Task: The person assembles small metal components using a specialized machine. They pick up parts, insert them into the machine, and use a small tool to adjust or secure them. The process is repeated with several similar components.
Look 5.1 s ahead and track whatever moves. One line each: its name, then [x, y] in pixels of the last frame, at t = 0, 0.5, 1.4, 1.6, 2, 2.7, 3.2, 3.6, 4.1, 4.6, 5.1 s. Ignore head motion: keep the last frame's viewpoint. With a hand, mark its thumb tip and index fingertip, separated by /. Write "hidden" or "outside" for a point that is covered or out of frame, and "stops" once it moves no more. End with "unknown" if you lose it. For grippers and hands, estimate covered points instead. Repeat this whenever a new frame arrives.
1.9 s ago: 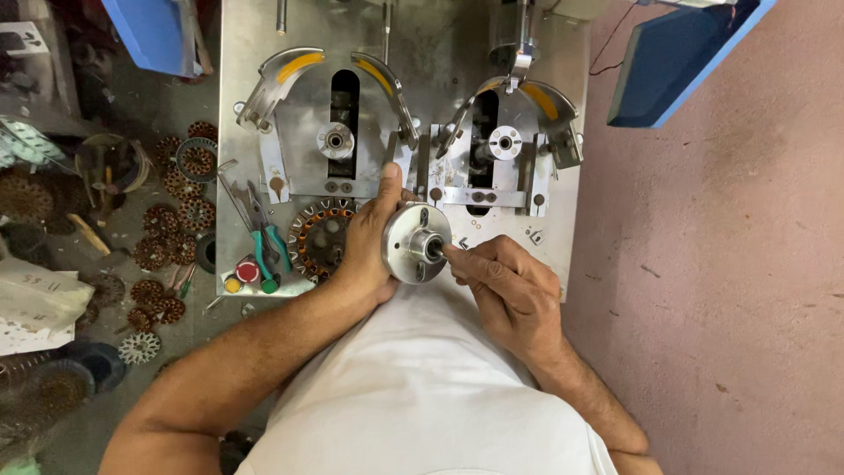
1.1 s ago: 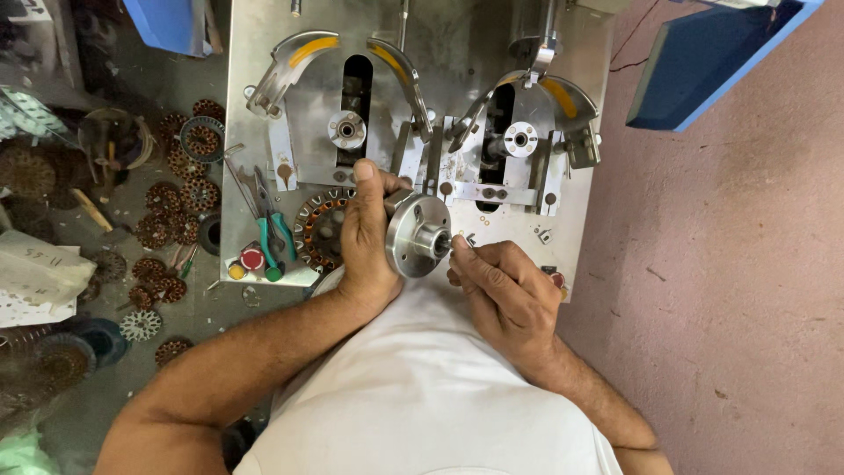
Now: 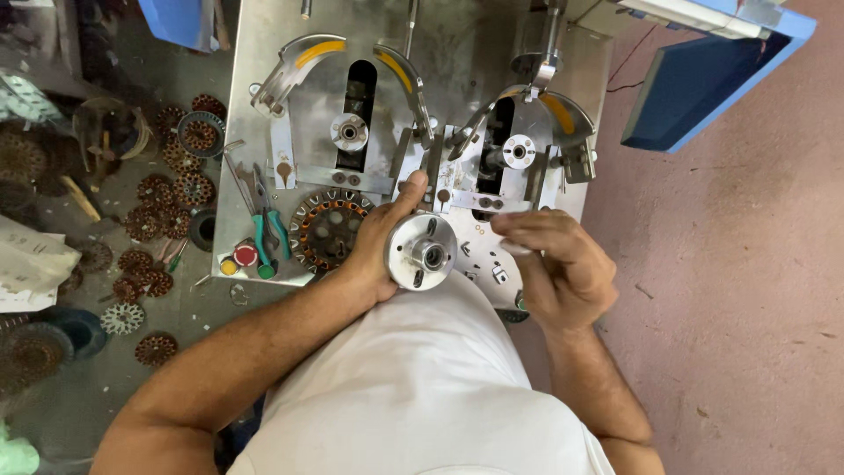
round steel flange with hub: [422, 251] [425, 246] [426, 242] [427, 241] [428, 239] [439, 244] [463, 262] [437, 266] [437, 265] [434, 270] [427, 293]
L-shaped hex key: [517, 247] [498, 255] [472, 240] [473, 230] [493, 221] [487, 276] [514, 298] [507, 261] [473, 262] [466, 257] [460, 292]
steel block: hidden hidden hidden hidden hidden [416, 234] [437, 256] hidden hidden hidden hidden
left hand: [414, 178]/[442, 210] [413, 174]/[441, 198] [411, 173]/[442, 191] [412, 171]/[442, 189] [413, 168]/[442, 190] [410, 170]/[424, 218] [450, 189]/[447, 238] [439, 192]/[433, 238] [441, 192]/[437, 236] [449, 201]/[439, 240] [475, 239]/[443, 275]
right hand: [502, 241]/[509, 232] [472, 259]/[491, 254] [462, 249]/[471, 218] [469, 248]/[486, 198] [492, 233]/[506, 189] [440, 263]/[460, 231] [468, 279]/[484, 254] [491, 278]/[494, 247] [482, 259]/[486, 256] [488, 266]/[472, 254] [500, 305]/[471, 291]

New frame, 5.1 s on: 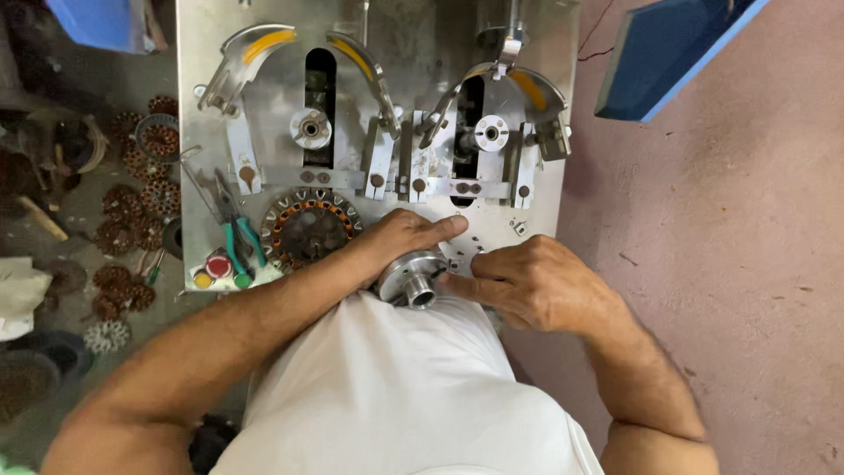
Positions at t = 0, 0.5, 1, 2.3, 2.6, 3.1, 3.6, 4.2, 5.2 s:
round steel flange with hub: [413, 278] [406, 260] [421, 215] [423, 252] [448, 244] [522, 222] [496, 235] [494, 215] [494, 215]
L-shaped hex key: [442, 274] [471, 264] [443, 248] [461, 297] [443, 307] [524, 272] [511, 269] hidden hidden
steel block: hidden hidden hidden hidden hidden [389, 235] [404, 228] [409, 246] [396, 250]
left hand: [457, 220]/[429, 258] [447, 190]/[445, 227] [413, 140]/[425, 177] [425, 188]/[422, 232] [422, 189]/[411, 236] [395, 186]/[406, 221] [417, 245]/[422, 205] [419, 264]/[425, 226] [409, 273]/[396, 234]
right hand: [484, 284]/[452, 272] [500, 266]/[491, 260] [457, 256]/[449, 244] [443, 302]/[467, 259] [412, 292]/[437, 258] [508, 267]/[517, 250] [496, 270]/[503, 253] [499, 265]/[502, 249] [411, 268]/[413, 263]

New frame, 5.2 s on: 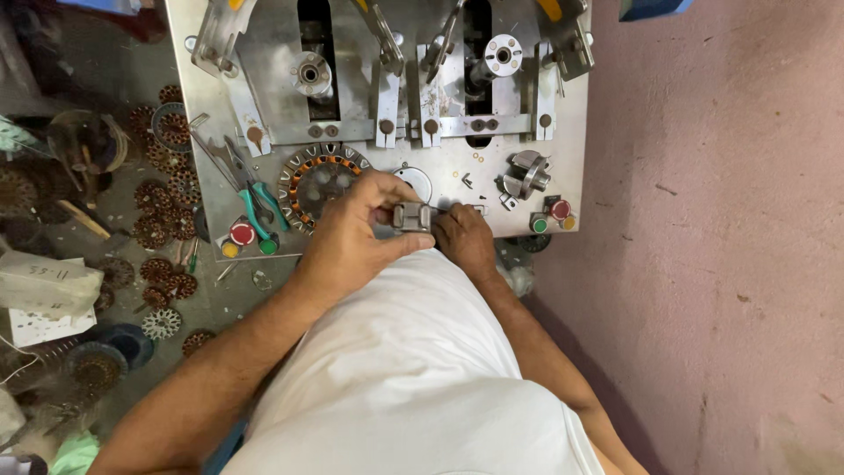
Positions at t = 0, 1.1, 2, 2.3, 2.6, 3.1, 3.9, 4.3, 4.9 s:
L-shaped hex key: hidden hidden [470, 230] [469, 229] [466, 223] [471, 224] [468, 245] [461, 248] [462, 238]
steel block: [411, 218] [406, 226] [433, 232] [434, 233] [431, 230] [432, 231] [429, 249] [429, 245] [424, 242]
small slotted metal bracket: hidden hidden [447, 231] [449, 231] [445, 225] [449, 226] [448, 250] [444, 245] [444, 241]
left hand: [427, 243]/[410, 200] [405, 239]/[412, 206] [444, 256]/[448, 213] [445, 252]/[449, 214] [447, 247]/[445, 210] [454, 244]/[448, 208] [453, 275]/[451, 231] [445, 273]/[446, 231] [449, 265]/[443, 225]
right hand: [434, 227]/[436, 222] [441, 214]/[444, 207] [499, 245]/[467, 229] [494, 246]/[465, 223] [490, 263]/[463, 225] [488, 258]/[467, 228] [496, 262]/[467, 245] [488, 260]/[455, 255] [493, 253]/[464, 236]

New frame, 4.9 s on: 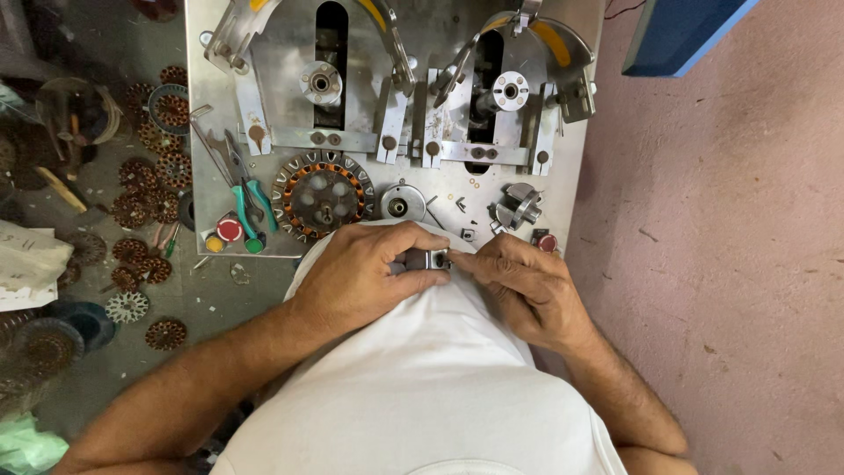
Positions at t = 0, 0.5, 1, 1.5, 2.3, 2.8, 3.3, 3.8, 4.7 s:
L-shaped hex key: [456, 259] [462, 250] [462, 278] [505, 260] [503, 254] [492, 251] [492, 245] [493, 250] [495, 203]
steel block: [421, 260] [426, 259] [423, 270] [424, 265] [431, 261] [432, 259] [434, 258] [435, 255] [439, 265]
left hand: [444, 283]/[440, 245] [446, 276]/[435, 242] [445, 295]/[441, 262] [447, 288]/[443, 255] [453, 286]/[451, 252] [454, 284]/[452, 250] [456, 282]/[449, 252] [456, 280]/[453, 246] [454, 284]/[464, 255]
right hand: [485, 274]/[459, 255] [481, 275]/[463, 246] [474, 281]/[455, 268] [502, 252]/[506, 250] [482, 266]/[488, 250] [478, 263]/[486, 250] [479, 255]/[487, 226] [480, 259]/[485, 233] [502, 220]/[490, 210]

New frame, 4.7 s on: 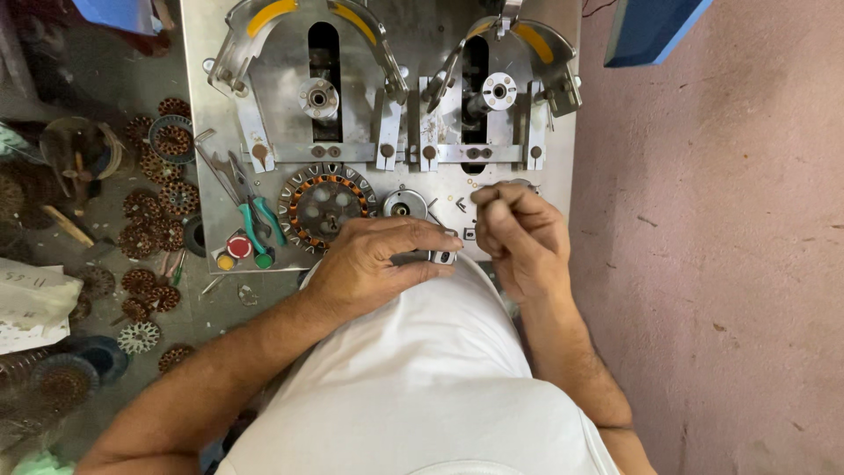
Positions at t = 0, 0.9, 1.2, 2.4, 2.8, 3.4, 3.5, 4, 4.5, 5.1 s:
L-shaped hex key: [485, 193] [544, 182] [630, 51] hidden hidden hidden outside [468, 154] [461, 210] [468, 218]
steel block: [433, 256] [433, 256] [414, 212] hidden hidden outside outside [377, 149] [429, 209] [428, 221]
small slotted metal bracket: [446, 256] [498, 213] [564, 101] hidden hidden hidden hidden hidden hidden hidden
small slotted metal bracket: hidden hidden hidden outside outside outside outside [458, 151] [452, 216] [450, 225]
left hand: [448, 275]/[457, 245] [440, 277]/[440, 240] [432, 230]/[425, 205] outside outside outside outside [395, 170]/[382, 116] [431, 229]/[428, 191] [435, 247]/[439, 207]
right hand: [493, 209]/[481, 200] [517, 190]/[514, 200] [586, 73]/[590, 88] outside outside outside outside [459, 176]/[449, 134] [461, 217]/[455, 195] [458, 229]/[462, 211]

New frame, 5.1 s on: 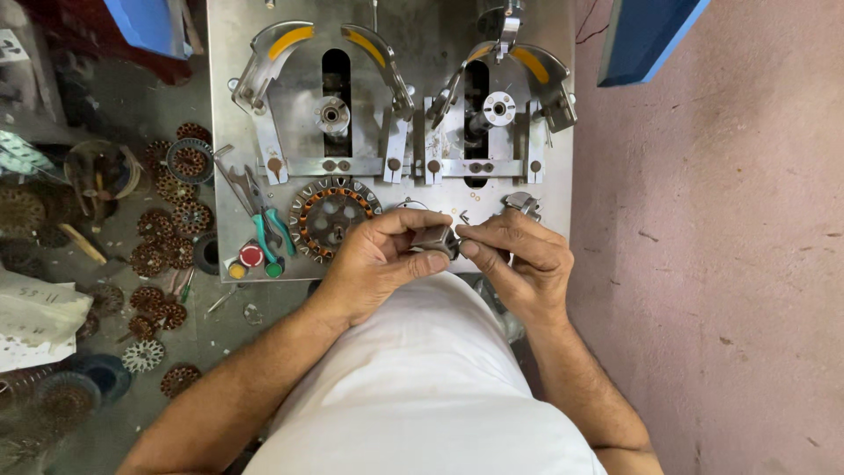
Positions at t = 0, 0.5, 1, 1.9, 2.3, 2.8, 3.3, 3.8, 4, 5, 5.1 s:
L-shaped hex key: [472, 237] [463, 245] [469, 282] [465, 254] [514, 269] [499, 265] [490, 262] [492, 253] [486, 250] [434, 237] [438, 235]
steel block: [433, 239] [430, 245] [426, 282] [431, 290] [426, 278] [430, 275] [431, 273] [430, 267] [430, 268] [419, 285] [419, 273]
small slotted metal bracket: [454, 244] [442, 244] [443, 282] [443, 293] [438, 280] [443, 276] [445, 273] [445, 267] [444, 267] [431, 284] [432, 274]
left hand: [439, 264]/[444, 226] [441, 267]/[431, 233] [445, 306]/[444, 273] [441, 318]/[449, 289] [438, 303]/[445, 270] [442, 298]/[446, 263] [445, 296]/[447, 263] [445, 290]/[449, 257] [444, 290]/[446, 257] [433, 306]/[438, 272] [430, 304]/[431, 248]
right hand: [462, 248]/[467, 231] [457, 249]/[456, 234] [456, 282]/[456, 276] [459, 261]/[462, 258] [499, 272]/[519, 262] [487, 272]/[502, 263] [467, 273]/[471, 258] [469, 267]/[476, 238] [475, 263]/[477, 224] [443, 254]/[440, 258] [441, 245]/[441, 253]

